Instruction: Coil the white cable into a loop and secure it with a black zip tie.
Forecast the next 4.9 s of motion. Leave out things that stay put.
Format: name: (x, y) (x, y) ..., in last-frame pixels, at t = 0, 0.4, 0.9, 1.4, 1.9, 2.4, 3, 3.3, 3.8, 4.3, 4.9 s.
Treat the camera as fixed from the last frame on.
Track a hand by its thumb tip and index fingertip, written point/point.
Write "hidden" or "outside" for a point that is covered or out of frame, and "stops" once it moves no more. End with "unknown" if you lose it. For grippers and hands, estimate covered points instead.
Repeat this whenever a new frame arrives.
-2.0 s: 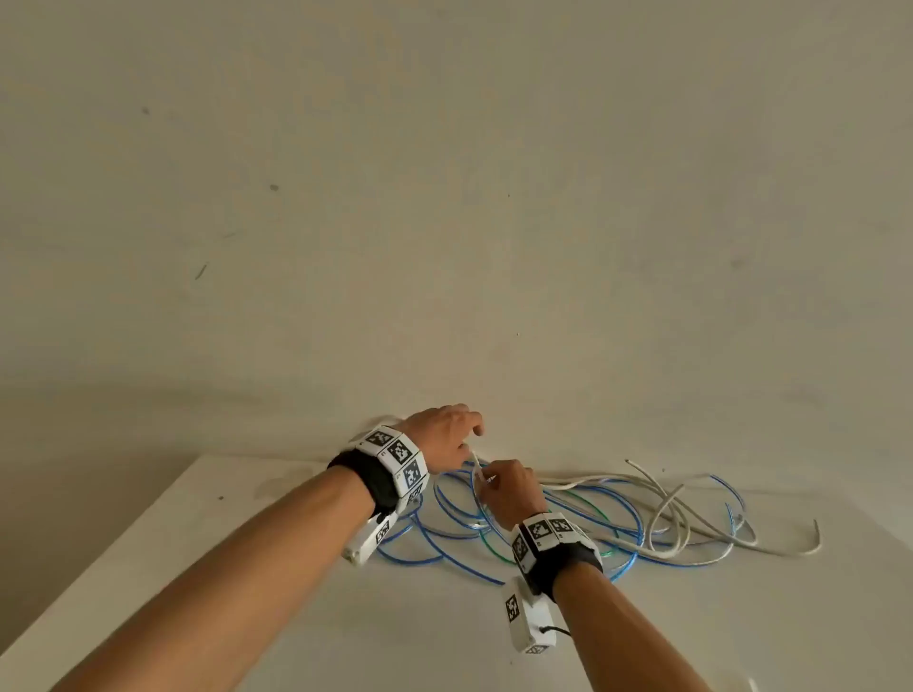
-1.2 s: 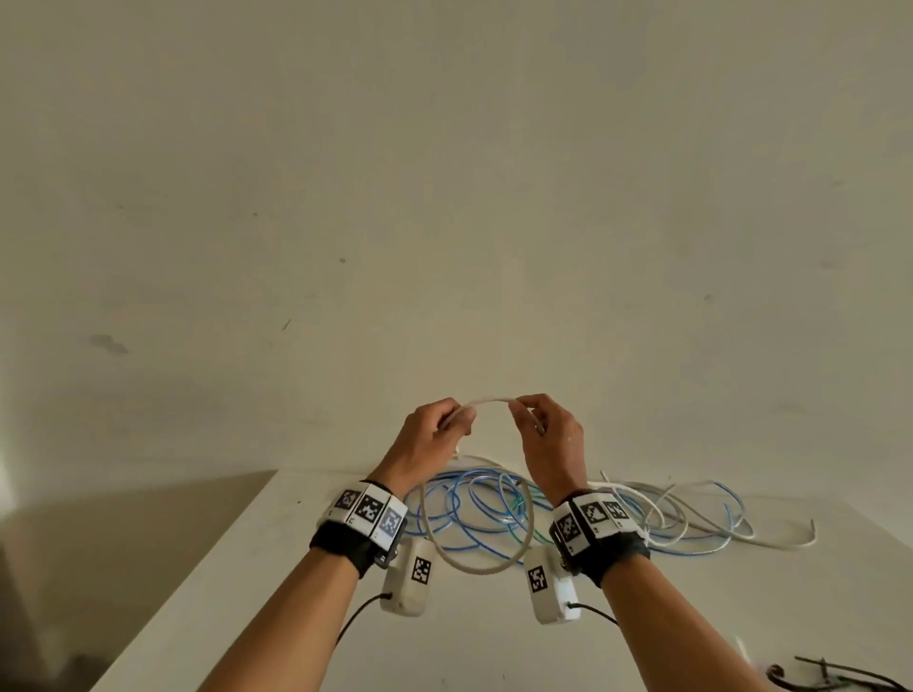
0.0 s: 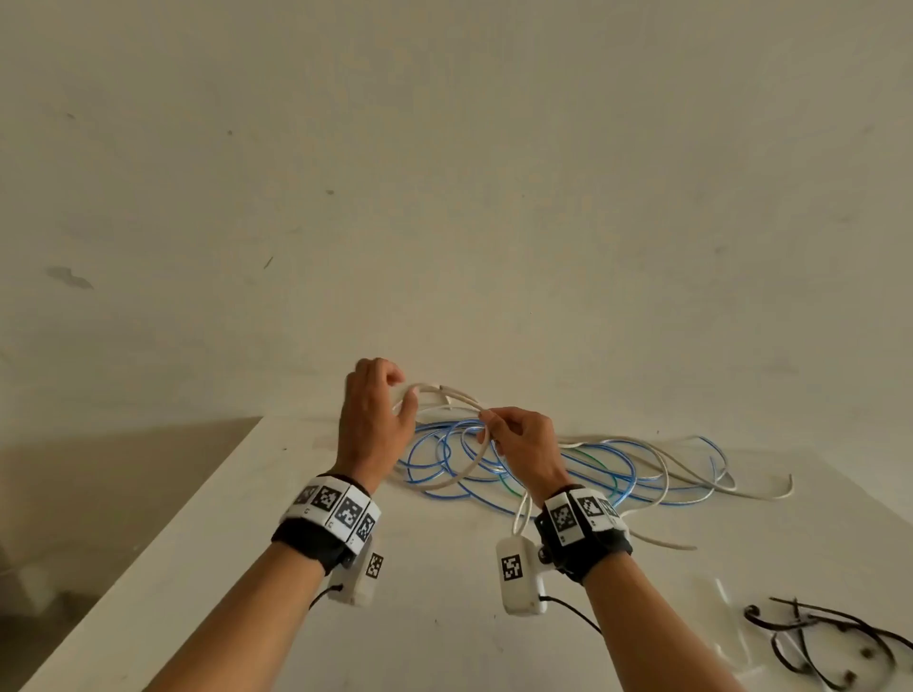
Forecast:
white cable: (464, 404) (483, 387) (442, 460) (452, 449) (468, 454) (444, 422) (457, 431) (436, 448) (461, 451) (482, 461) (468, 424)
left hand: (417, 394)/(399, 380) (461, 412)/(471, 434) (419, 419)/(435, 415) (426, 403)/(434, 433) (465, 430)/(470, 431) (424, 409)/(437, 421) (419, 398)/(428, 400) (401, 394)/(402, 405) (427, 397)/(428, 418) (452, 413)/(450, 442) (453, 417)/(471, 433)
right hand: (489, 412)/(479, 426) (498, 402)/(488, 409) (464, 463)/(452, 462) (464, 430)/(461, 436) (472, 423)/(465, 427) (452, 431)/(438, 433) (444, 448)/(445, 464) (449, 456)/(457, 480) (490, 411)/(496, 416) (517, 409)/(509, 416) (483, 424)/(472, 424)

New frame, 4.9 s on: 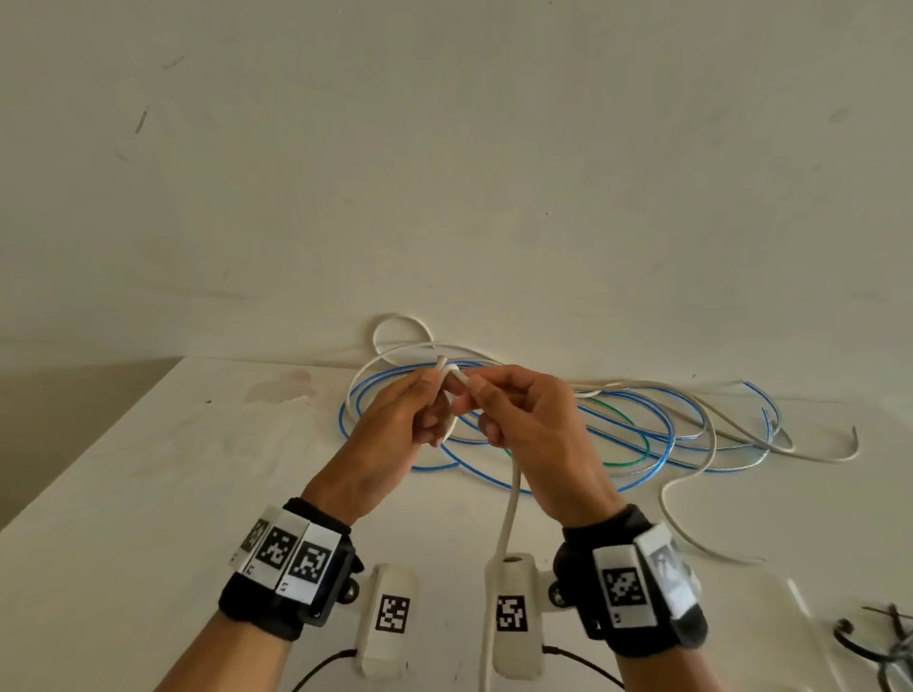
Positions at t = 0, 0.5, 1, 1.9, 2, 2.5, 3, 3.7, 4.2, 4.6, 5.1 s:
white cable: (456, 378) (448, 370) (419, 394) (483, 431) (483, 431) (449, 402) (441, 381) (434, 379) (457, 397) (467, 422) (463, 446)
left hand: (433, 367)/(461, 392) (389, 356)/(402, 387) (346, 327)/(356, 362) (438, 372)/(428, 413) (443, 377)/(433, 418) (420, 358)/(429, 405) (438, 359)/(446, 413) (357, 323)/(372, 359) (400, 335)/(404, 377) (369, 319)/(424, 392) (446, 383)/(445, 417)
right hand: (481, 380)/(463, 379) (412, 417)/(459, 412) (478, 399)/(482, 400) (514, 366)/(494, 359) (509, 369)/(495, 368) (505, 376)/(483, 381) (437, 411)/(422, 417) (456, 408)/(480, 404) (466, 384)/(476, 378) (485, 383)/(464, 366) (477, 388)/(448, 363)

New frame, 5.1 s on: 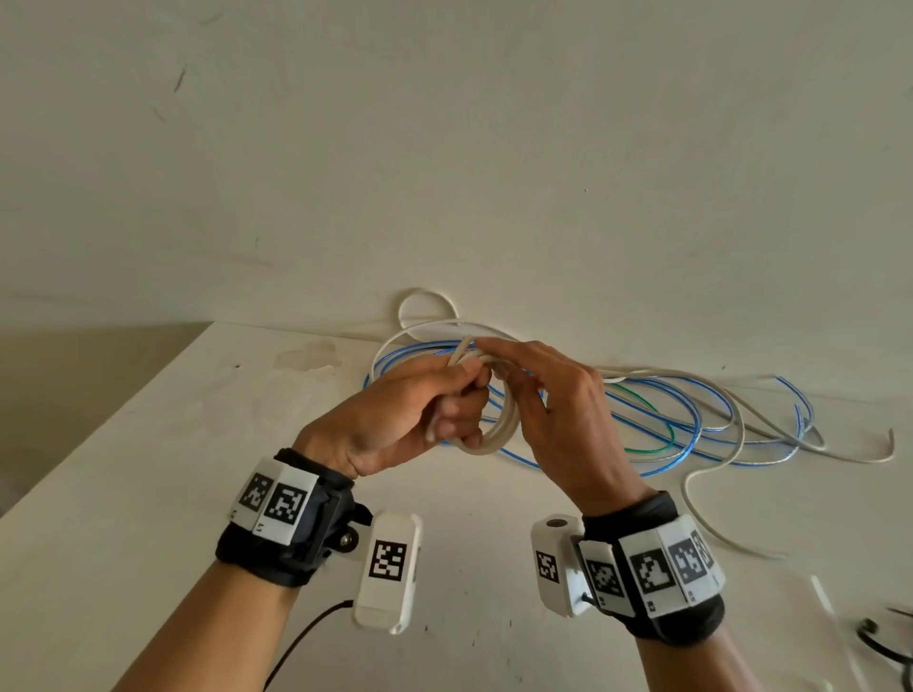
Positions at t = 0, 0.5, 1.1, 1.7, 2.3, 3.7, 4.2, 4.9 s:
white cable: (492, 421) (462, 419) (460, 414) (471, 413) (625, 515) (490, 444) (481, 420) (461, 395)
black zip tie: hidden hidden hidden hidden hidden (491, 405) (480, 382) (489, 334)
left hand: (478, 357)/(477, 391) (445, 341)/(447, 343) (443, 327)/(452, 338) (454, 321)/(458, 345) (625, 423)/(616, 464) (472, 349)/(467, 384) (454, 339)/(476, 356) (428, 321)/(451, 344)
right hand: (508, 364)/(480, 337) (482, 375)/(469, 359) (484, 375)/(470, 395) (481, 381)/(475, 361) (737, 519)/(745, 530) (492, 404)/(499, 405) (499, 374)/(501, 385) (484, 366)/(488, 359)

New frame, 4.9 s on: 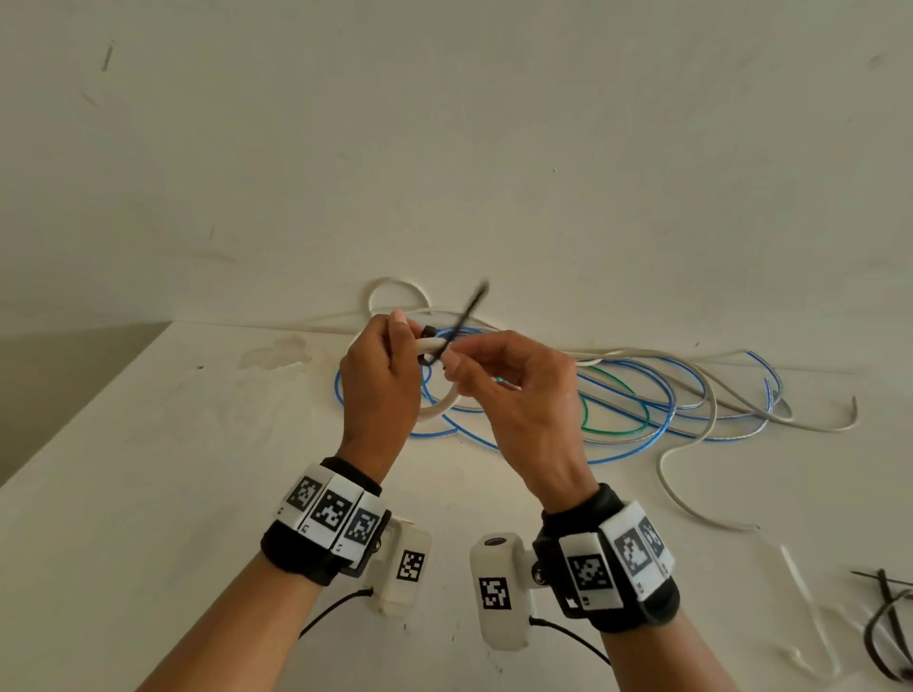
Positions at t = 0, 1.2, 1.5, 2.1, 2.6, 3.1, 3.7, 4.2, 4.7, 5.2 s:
white cable: (432, 388) (445, 400) (447, 405) (469, 408) (504, 442) (487, 431) (489, 434) (503, 444) (488, 434) (482, 466)
black zip tie: (456, 325) (454, 365) (456, 369) (488, 390) (520, 379) (521, 348) (519, 343) (528, 357) (526, 354) (514, 378)
left hand: (395, 313)/(419, 336) (422, 314)/(431, 343) (429, 316)/(431, 346) (460, 332)/(455, 364) (499, 362)/(501, 393) (509, 367)/(488, 382) (503, 368)/(480, 396) (514, 375)/(516, 402) (502, 364)/(501, 405) (499, 388)/(506, 422)
right hand: (453, 359)/(456, 351) (456, 364)/(458, 381) (456, 362)/(461, 381) (484, 351)/(469, 356) (542, 331)/(532, 339) (510, 345)/(489, 368) (514, 336)/(493, 364) (534, 329)/(512, 362) (547, 322)/(522, 350) (535, 339)/(510, 364)

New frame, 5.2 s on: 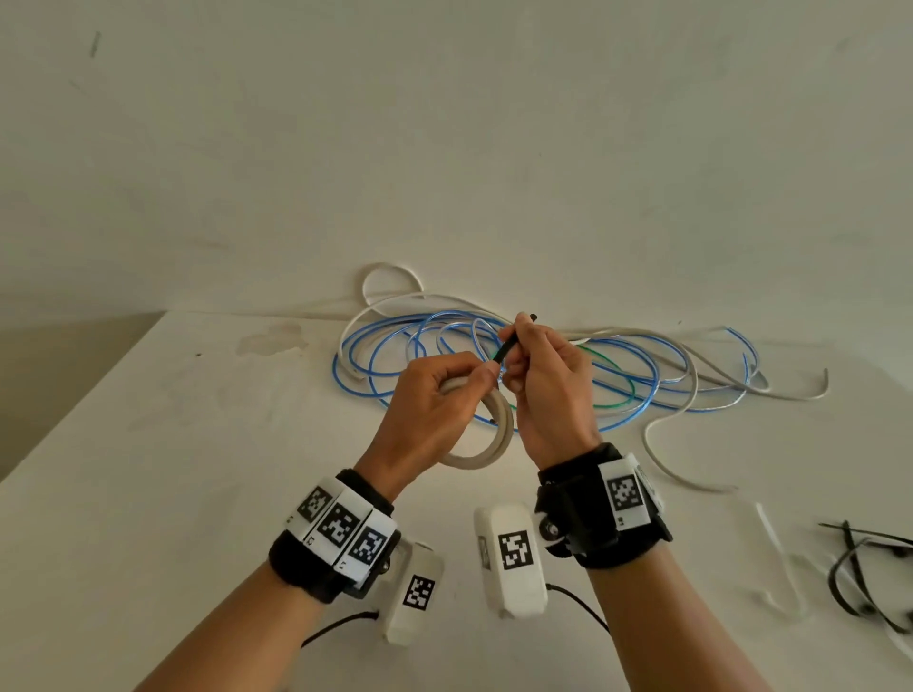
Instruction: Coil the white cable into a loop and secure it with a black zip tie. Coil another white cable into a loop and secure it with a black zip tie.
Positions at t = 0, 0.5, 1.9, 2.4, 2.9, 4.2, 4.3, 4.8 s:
white cable: (479, 431) (415, 395) (207, 402) stops
black zip tie: (508, 345) (411, 317) (213, 346) stops
white cable: (582, 340) (582, 340) (582, 340) (504, 266) (610, 212) (526, 265) (529, 276) (507, 253)
left hand: (493, 361)/(500, 393) (409, 352)/(420, 341) (352, 347)/(337, 345) (382, 284)/(378, 279) (401, 227)/(399, 209) (449, 320)/(433, 347) (462, 311)/(444, 327) (426, 271)/(430, 313)
right hand: (525, 315)/(502, 338) (409, 281)/(411, 311) (380, 378)/(391, 366) (476, 303)/(499, 310) (606, 286)/(607, 305) (502, 289)/(492, 307) (506, 288)/(497, 315) (521, 270)/(487, 275)

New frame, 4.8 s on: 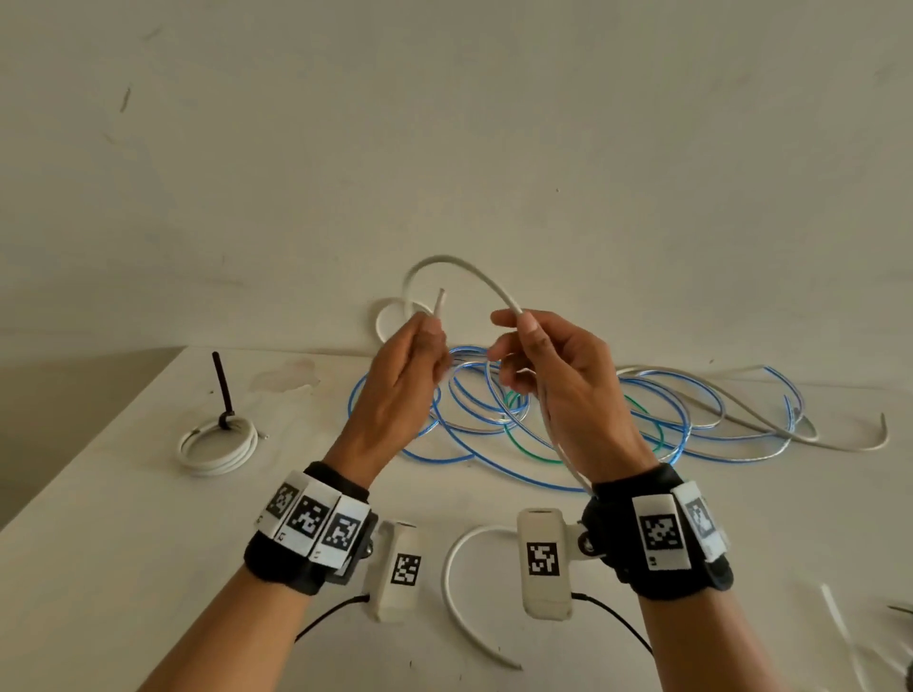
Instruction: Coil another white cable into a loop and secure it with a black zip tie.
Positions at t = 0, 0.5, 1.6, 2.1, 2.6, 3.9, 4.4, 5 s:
white cable: (514, 307) (436, 406) (428, 374) (520, 322) (432, 353) (414, 357) (435, 368) (459, 359)
left hand: (433, 316)/(437, 360) (384, 317)/(416, 303) (295, 256)/(312, 289) (477, 351)/(472, 385) (421, 310)/(434, 325) (353, 270)/(339, 331) (382, 304)/(373, 335) (447, 317)/(478, 362)
right hand: (533, 317)/(497, 321) (468, 410)/(444, 413) (489, 400)/(512, 441) (549, 346)/(516, 344) (433, 376)/(441, 374) (489, 397)/(524, 435) (513, 376)/(567, 417) (477, 373)/(459, 358)

